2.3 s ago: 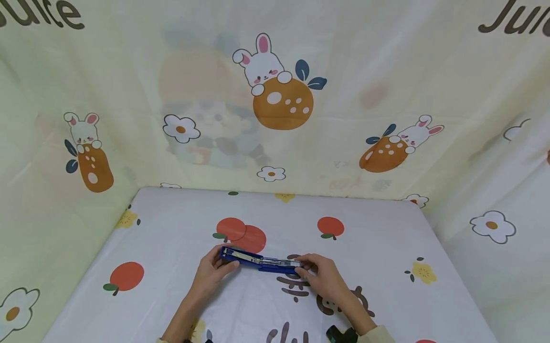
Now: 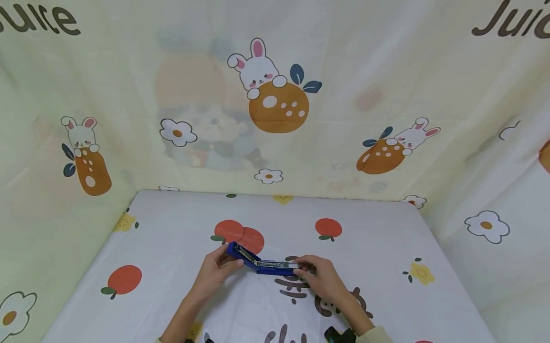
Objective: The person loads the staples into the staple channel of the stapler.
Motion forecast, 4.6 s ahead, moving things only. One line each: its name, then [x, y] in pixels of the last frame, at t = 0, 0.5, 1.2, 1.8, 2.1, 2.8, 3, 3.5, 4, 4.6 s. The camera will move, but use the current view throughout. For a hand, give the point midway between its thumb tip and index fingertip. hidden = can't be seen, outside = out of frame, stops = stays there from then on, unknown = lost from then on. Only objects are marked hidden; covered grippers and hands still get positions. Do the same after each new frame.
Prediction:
blue stapler: [260, 265] [261, 264] [265, 264] [267, 263] [268, 263] [269, 263] [270, 263] [271, 264] [274, 263] [276, 263]
left hand: [253, 251] [258, 252] [264, 251] [267, 253] [267, 253] [268, 253] [269, 253] [270, 254] [273, 256] [276, 257]

